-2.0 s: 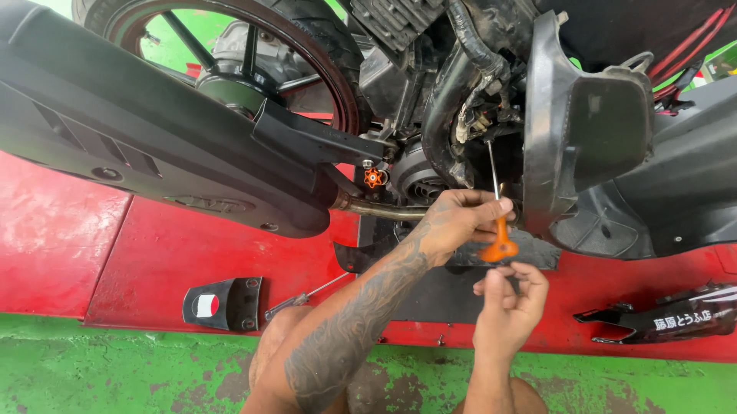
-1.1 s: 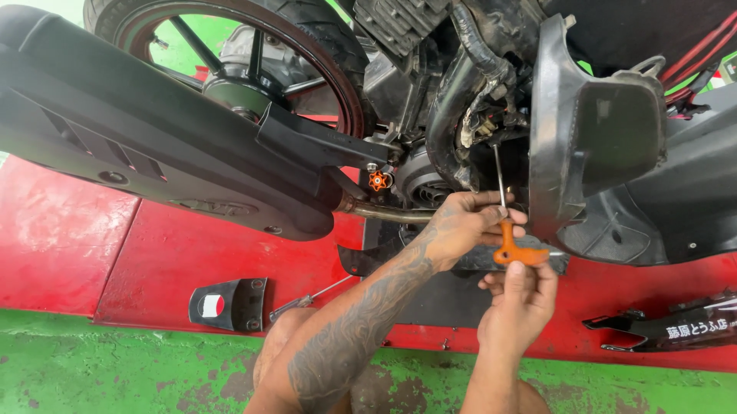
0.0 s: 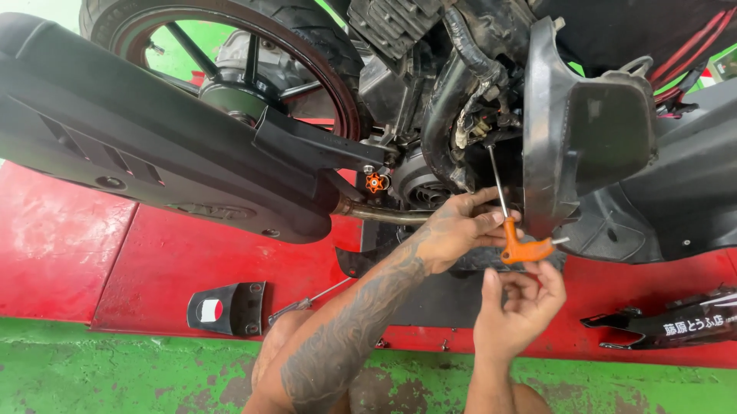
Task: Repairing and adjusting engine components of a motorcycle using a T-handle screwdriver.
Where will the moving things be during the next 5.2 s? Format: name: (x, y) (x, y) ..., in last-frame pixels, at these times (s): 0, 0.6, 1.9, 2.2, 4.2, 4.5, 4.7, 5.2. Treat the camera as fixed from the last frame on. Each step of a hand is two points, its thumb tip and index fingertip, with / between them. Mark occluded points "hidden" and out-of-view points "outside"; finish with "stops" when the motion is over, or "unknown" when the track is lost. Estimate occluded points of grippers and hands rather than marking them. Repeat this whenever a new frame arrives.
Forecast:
orange T-handle screwdriver: (509, 228) (501, 230) (502, 234) (509, 229) hidden (489, 200) (487, 232) (504, 240)
left hand: (503, 214)/(503, 189) (516, 215)/(507, 219) (506, 220)/(509, 208) (508, 218)/(512, 206) (499, 215)/(495, 217) (495, 211)/(502, 200) (495, 219)/(503, 215) (512, 226)/(504, 233)
right hand: (492, 273)/(541, 265) (521, 237)/(488, 264) (527, 274)/(531, 265) (508, 266)/(540, 256) unknown

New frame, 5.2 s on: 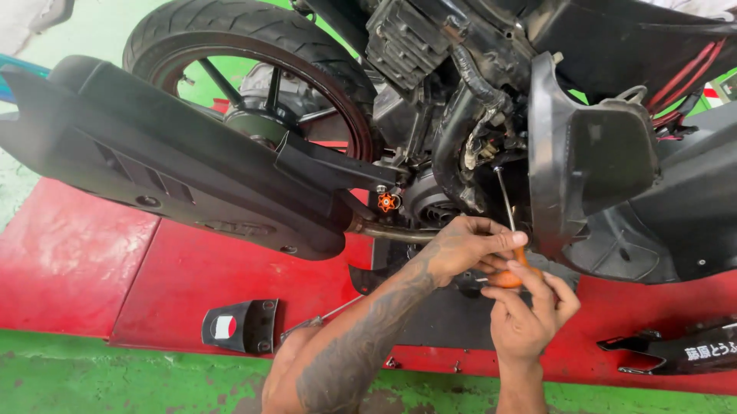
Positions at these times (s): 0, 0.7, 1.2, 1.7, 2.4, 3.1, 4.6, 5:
orange T-handle screwdriver: (517, 251) (512, 247) (518, 241) (512, 253) (523, 244) (510, 260) (282, 348) (304, 338)
left hand: (525, 236)/(517, 245) (521, 229)/(514, 245) (514, 224)/(513, 242) (521, 242)/(511, 249) (511, 241)/(522, 245) (520, 247)/(526, 253) (330, 337)/(323, 335) (411, 369)/(412, 368)
right hand: (507, 272)/(486, 289) (514, 308)/(515, 291) (521, 277)/(569, 281) (528, 295)/(509, 294) (509, 309)/(523, 297) (569, 366)/(552, 351) (480, 157)/(486, 185) (488, 170)/(493, 170)

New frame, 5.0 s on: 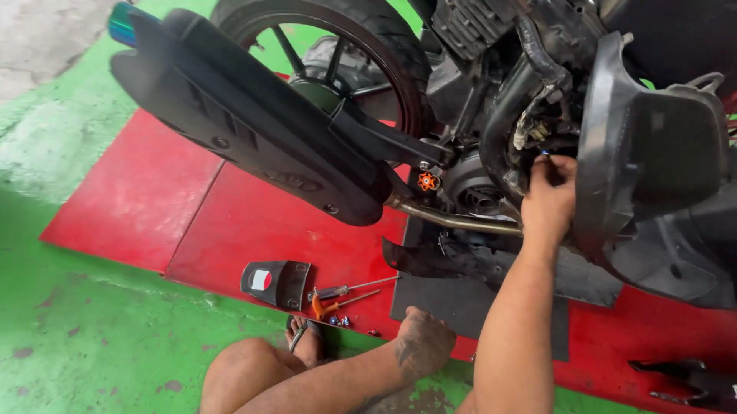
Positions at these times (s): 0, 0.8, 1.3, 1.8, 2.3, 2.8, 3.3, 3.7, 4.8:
small blue metal bolt: (545, 154) (548, 156) (549, 155) hidden hidden hidden (543, 151) (543, 150) (465, 321)
left hand: (434, 348)/(435, 348) (428, 350)/(437, 341) (426, 349)/(433, 333) (425, 348)/(429, 340) (423, 348)/(429, 337) (425, 349)/(431, 338) (424, 352)/(431, 338) (433, 342)/(435, 337) (466, 305)/(471, 306)
right hand: (542, 160)/(548, 160) (542, 154)/(555, 158) (544, 156)/(566, 159) (546, 152)/(544, 163) (547, 154)/(539, 171) (545, 153)/(539, 169) (541, 155)/(546, 165) (543, 156)/(540, 169) (456, 324)/(460, 321)

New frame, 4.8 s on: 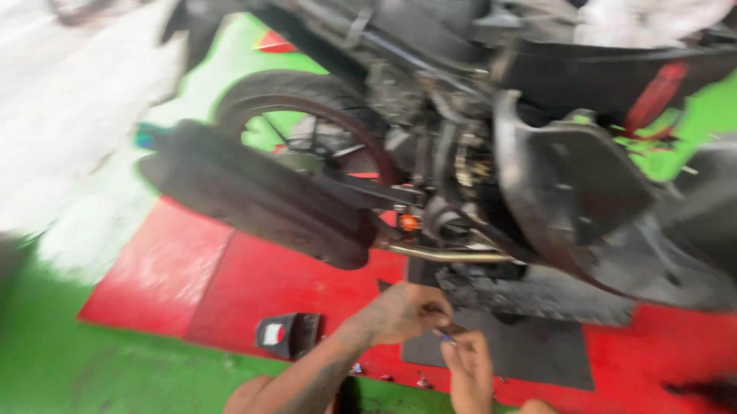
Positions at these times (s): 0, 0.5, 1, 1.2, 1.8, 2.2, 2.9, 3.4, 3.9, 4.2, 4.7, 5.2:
small blue metal bolt: (447, 339) (443, 333) (424, 341) (417, 344) (398, 351) stops
round black engine fan cover: (447, 224) (447, 224) (447, 224) (447, 224) (447, 224) (447, 224) (455, 215) (454, 210) (453, 221) stops
left hand: (443, 322)/(447, 322) (433, 333)/(437, 332) (414, 326)/(420, 326) (450, 337)/(456, 334) (413, 237)/(411, 238) (452, 233)/(427, 192) (451, 234)/(429, 195) (445, 232)/(429, 206) (454, 246)/(433, 238) (457, 235)/(428, 227) (445, 240)/(428, 228) (441, 243)/(423, 222)
right hand: (445, 346)/(451, 343) (444, 339)/(452, 328) (405, 348)/(414, 341) (411, 337)/(428, 314) (476, 294)/(471, 294) (500, 212)/(510, 197) (512, 196)/(512, 183) (509, 171)/(514, 159) (512, 169)/(523, 155) (513, 173)/(522, 157) stops

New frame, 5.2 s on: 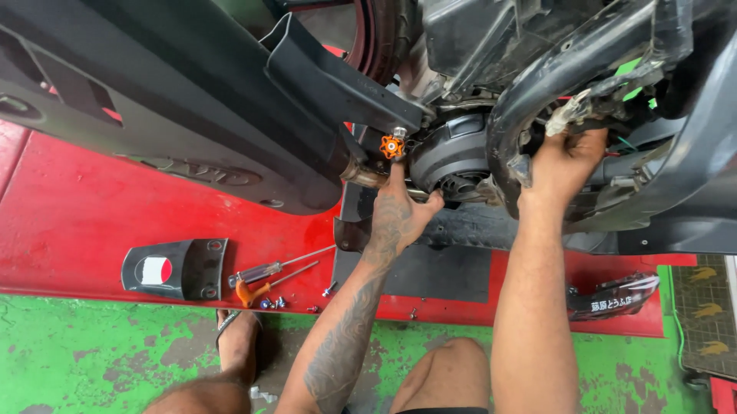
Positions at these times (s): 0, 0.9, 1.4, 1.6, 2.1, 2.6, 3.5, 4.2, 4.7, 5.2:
round black engine fan cover: (454, 158) (453, 162) (463, 158) (457, 161) (454, 165) (454, 163) (455, 159) (454, 167) (449, 166) (439, 163)
left hand: (437, 191)/(410, 153) (438, 200)/(407, 157) (454, 194)/(433, 130) (443, 195)/(421, 146) (436, 197)/(411, 155) (435, 203)/(407, 159) (434, 193)/(417, 137) (440, 200)/(414, 156) (442, 193)/(422, 139) (439, 195)/(426, 144)
right hand: (563, 117)/(576, 101) (559, 127)/(573, 104) (558, 128)/(573, 103) (558, 123)/(573, 102) (560, 120)/(570, 102) (556, 115)/(569, 100) (554, 124)/(564, 106) (554, 123)/(568, 101) (496, 243)/(504, 224) (470, 200)/(468, 197)

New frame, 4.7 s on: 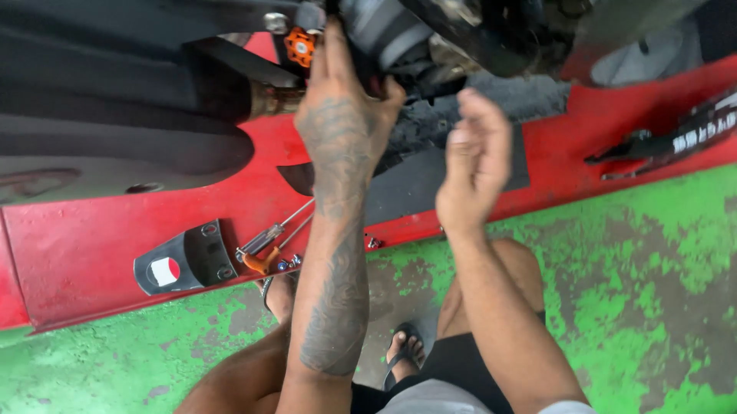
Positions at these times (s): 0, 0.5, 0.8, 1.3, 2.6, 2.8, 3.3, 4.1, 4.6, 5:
round black engine fan cover: (391, 37) (388, 39) (385, 40) (384, 56) (386, 60) (390, 63) (396, 66) (399, 67) (398, 63) (412, 55)
left hand: (392, 81)/(330, 14) (389, 85)/(331, 18) (382, 88)/(325, 27) (384, 96)/(325, 50) (399, 79)/(333, 51) (402, 77)/(335, 52) (398, 81)/(339, 60) (396, 81)/(336, 61) (403, 79)/(337, 69) (401, 81)/(332, 67)
right hand: (470, 123)/(479, 91) (451, 72)/(447, 69) (447, 81)/(451, 77) (457, 71)/(464, 81) (471, 56)/(455, 74) (470, 62)/(455, 84) (472, 57)/(457, 83) (474, 68)/(453, 72) (473, 68)/(457, 65) (421, 112)/(417, 118)

